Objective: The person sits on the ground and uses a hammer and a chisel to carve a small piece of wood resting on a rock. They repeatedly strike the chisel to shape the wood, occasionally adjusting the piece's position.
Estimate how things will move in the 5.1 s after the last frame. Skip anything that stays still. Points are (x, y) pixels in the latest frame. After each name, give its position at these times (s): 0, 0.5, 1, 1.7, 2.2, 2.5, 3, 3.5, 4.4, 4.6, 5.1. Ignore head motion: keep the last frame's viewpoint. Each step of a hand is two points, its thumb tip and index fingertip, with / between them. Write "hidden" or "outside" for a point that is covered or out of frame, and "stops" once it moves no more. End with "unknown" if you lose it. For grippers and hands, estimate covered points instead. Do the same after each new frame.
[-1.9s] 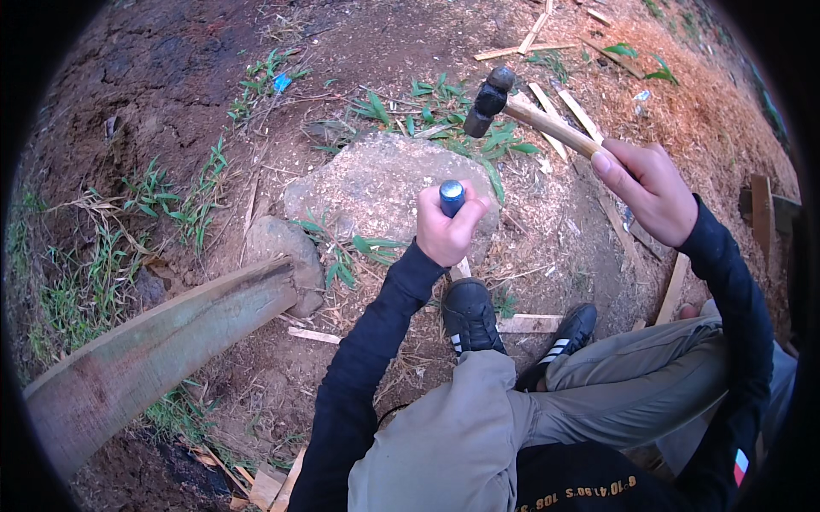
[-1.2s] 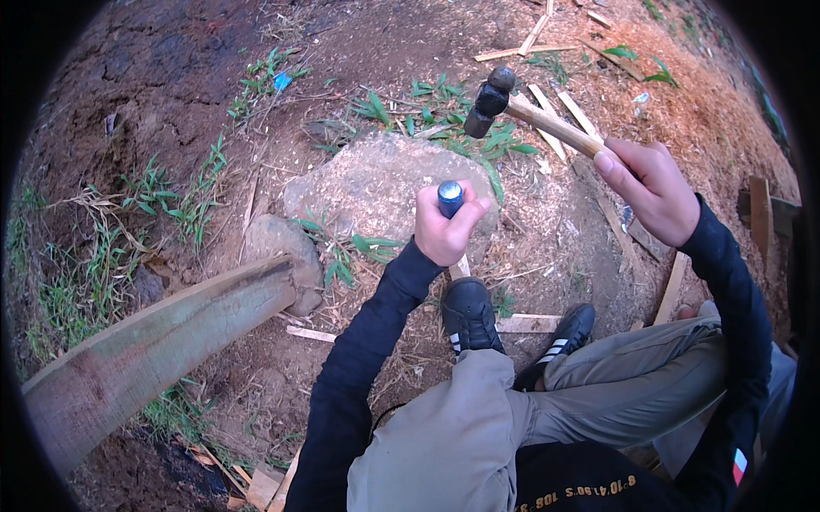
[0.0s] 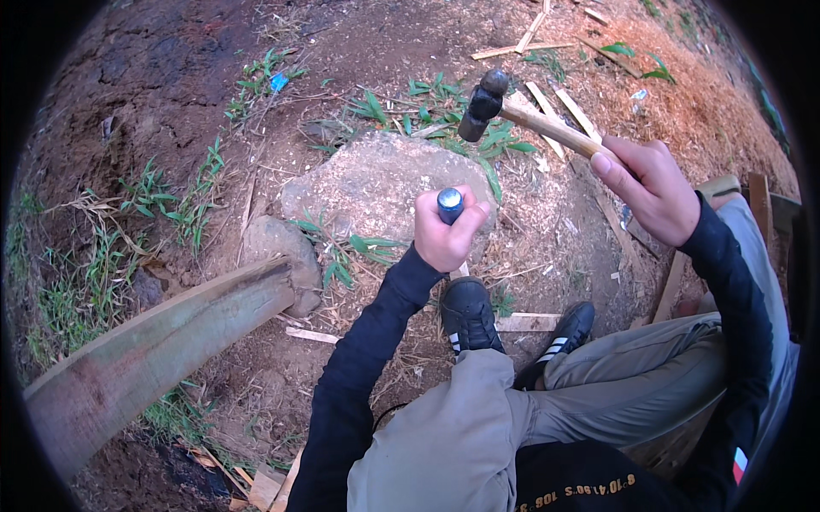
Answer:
ball-peen hammer with wooden handle: (551, 128) (541, 149) (598, 18) (573, 76) (572, 81) (578, 79) (648, 9) (561, 166) (619, 65) (611, 75) (612, 80)
chisel with blue handle: (450, 214) (465, 216) (456, 219) (455, 208) (468, 212) (471, 216) (463, 215) (466, 221) (400, 200) (452, 208) (467, 219)
left hand: (478, 205)/(462, 225) (495, 210)/(475, 229) (486, 212)/(468, 233) (482, 201)/(465, 223) (497, 203)/(480, 225) (498, 205)/(479, 225) (494, 208)/(477, 227) (491, 207)/(476, 226) (426, 176)/(414, 201) (482, 196)/(468, 219) (497, 209)/(478, 231)
right hand: (595, 159)/(609, 178) (591, 169)/(611, 183) (621, 131)/(631, 164) (621, 129)/(631, 168) (619, 131)/(627, 166) (642, 123)/(650, 154) (648, 124)/(648, 167) (602, 188)/(622, 211) (653, 123)/(652, 171) (650, 135)/(649, 181) (650, 135)/(649, 185)

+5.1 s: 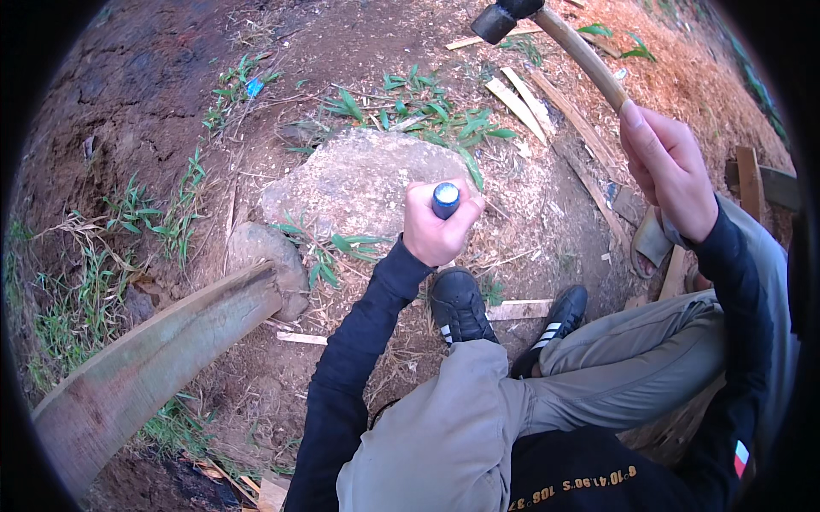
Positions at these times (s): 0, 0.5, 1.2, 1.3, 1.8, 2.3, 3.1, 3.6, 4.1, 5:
ball-peen hammer with wooden handle: (583, 54) (577, 54) (578, 57) (574, 62) (572, 103) (549, 128) (640, 12) (531, 145) (569, 103) outside
chisel with blue handle: (445, 209) (443, 218) (442, 221) (443, 218) (447, 218) (448, 195) (458, 193) (468, 189) (470, 181) (469, 182)
left hand: (475, 197)/(457, 220) (473, 211)/(455, 229) (473, 214)/(455, 232) (475, 211)/(456, 230) (480, 214)/(460, 229) (481, 192)/(464, 211) (485, 192)/(468, 208) (493, 182)/(479, 196) (497, 173)/(484, 187) (498, 177)/(486, 188)
right hand: (627, 107)/(630, 160) (625, 108)/(623, 159) (623, 111)/(623, 159) (619, 117)/(620, 159) (621, 162)/(633, 173) (597, 169)/(617, 188) (646, 113)/(639, 140) (585, 148)/(611, 175) (613, 117)/(627, 141) (624, 57)/(633, 102)

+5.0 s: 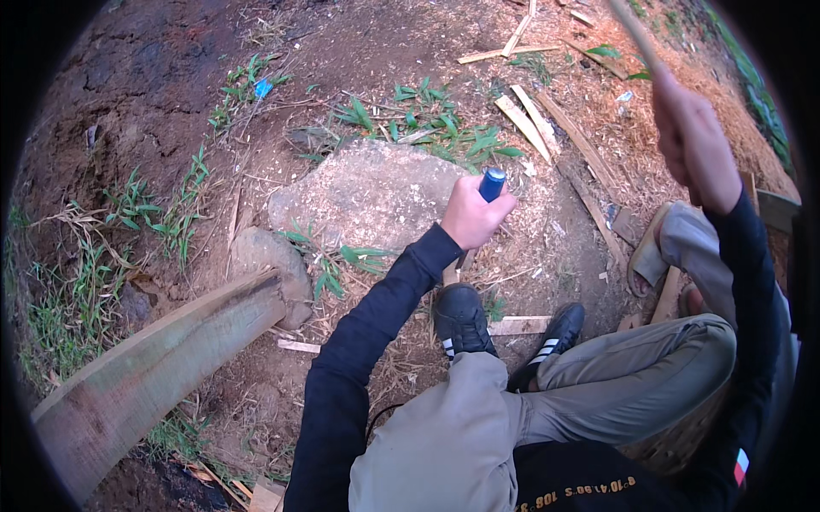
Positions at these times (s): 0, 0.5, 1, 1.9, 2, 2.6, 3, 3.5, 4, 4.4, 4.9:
ball-peen hammer with wooden handle: (633, 26) (628, 66) (564, 151) (663, 11) (561, 139) (636, 54) (547, 164) (539, 132) (521, 287) (570, 260) (581, 229)
chisel with blue handle: (484, 202) (493, 200) (483, 201) (479, 202) (483, 201) (483, 202) (483, 205) (505, 228) (542, 360) (572, 311) (581, 298)
left hand: (513, 199)/(500, 209) (511, 195)/(497, 205) (509, 194)/(495, 204) (507, 196)/(493, 206) (510, 197)/(493, 204) (505, 205)/(490, 209) (508, 204)/(493, 209) (511, 237)/(505, 214) (526, 361)/(545, 351) (484, 291)/(490, 275) (432, 270)/(450, 264)
right hand: (647, 98)/(649, 140) (645, 124)/(650, 153) (601, 167)/(612, 190) (663, 90)/(651, 102) (605, 160)/(608, 172) (625, 125)/(621, 113) (592, 163)/(604, 164) (529, 187)/(541, 188) (515, 326)/(532, 323) (559, 308)/(578, 297) (570, 288)/(593, 278)

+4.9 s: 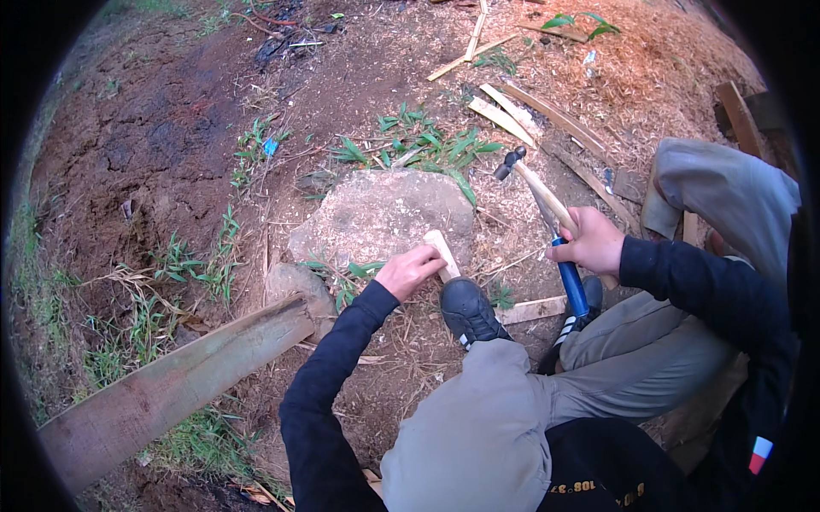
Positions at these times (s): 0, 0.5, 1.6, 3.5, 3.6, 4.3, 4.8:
ball-peen hammer with wooden handle: (545, 195) (548, 197) (546, 213) (532, 208) (530, 209) (487, 233) (512, 201)
chisel with blue handle: (565, 262) (565, 263) (562, 271) (549, 262) (547, 262) (486, 292) (365, 278)
left hand: (430, 272)/(444, 263) (457, 268)/(429, 257) (428, 260)/(445, 244) (435, 259)/(415, 266) (453, 279)/(429, 289) (478, 329)/(456, 306) (338, 255)/(338, 263)
right hand: (550, 255)/(572, 238) (547, 255)/(569, 242) (547, 264)/(569, 250) (537, 264)/(561, 246) (535, 262)/(559, 245) (472, 278)/(499, 271) (502, 245)/(529, 246)

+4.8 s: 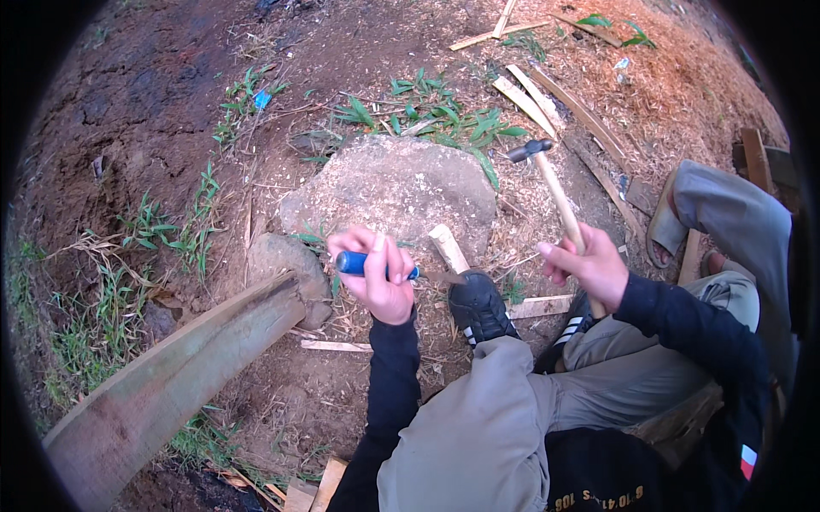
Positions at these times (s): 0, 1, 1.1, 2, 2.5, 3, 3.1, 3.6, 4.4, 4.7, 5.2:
ball-peen hammer with wooden handle: (560, 201) (557, 205) (558, 205) (557, 208) (533, 214) (505, 215) (517, 198) (568, 139) (592, 102) (582, 97) (589, 124)
chisel with blue handle: (391, 269) (414, 244) (417, 246) (421, 287) (427, 253) (396, 258) (417, 256) (410, 232) (396, 249) (374, 209) (359, 198)
small pale piece of wood: (448, 250) (448, 250) (448, 250) (448, 250) (448, 250) (448, 250) (448, 250) (454, 247) (445, 257) (432, 216) (417, 213)
left hand: (359, 238)/(358, 247) (438, 232)/(420, 227) (440, 234)/(421, 229) (446, 279)/(426, 270) (450, 237)/(445, 255) (427, 241)/(419, 250) (434, 261)/(424, 253) (435, 242)/(439, 233) (419, 253)/(426, 240) (401, 218)/(406, 202) (386, 205)/(397, 182)
right hand: (543, 247)/(570, 251) (543, 252)/(570, 256) (544, 252)/(571, 255) (544, 251)/(570, 259) (563, 271)/(575, 263) (553, 252)/(577, 238) (553, 247)/(574, 234) (581, 203)/(602, 209) (602, 169)/(618, 182) (595, 161)/(610, 173) (580, 184)/(599, 194)

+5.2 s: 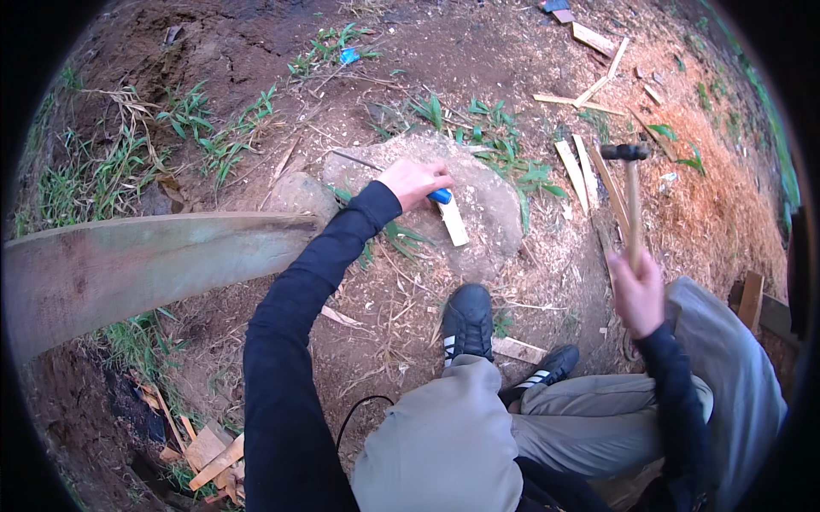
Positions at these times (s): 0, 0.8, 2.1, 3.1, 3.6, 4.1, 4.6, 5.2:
ball-peen hammer with wooden handle: (634, 211) (493, 197) (518, 158) (496, 54) (467, 93) (469, 54) (476, 50) (484, 45)
chisel with blue handle: (410, 182) (378, 186) (433, 162) (436, 161) (431, 130) (421, 138) (439, 143) (432, 144)
left hand: (430, 200)/(450, 185) (386, 158)/(379, 182) (457, 142)/(451, 161) (457, 144)/(453, 160) (448, 118)/(448, 135) (442, 120)/(441, 140) (454, 129)/(452, 146) (453, 127)/(453, 144)
right hand: (607, 253)/(618, 268) (461, 234)/(473, 231) (549, 193)/(565, 208) (550, 89)/(580, 129) (514, 106)/(563, 146) (525, 66)/(529, 70) outside/(552, 21) (526, 63)/(577, 102)

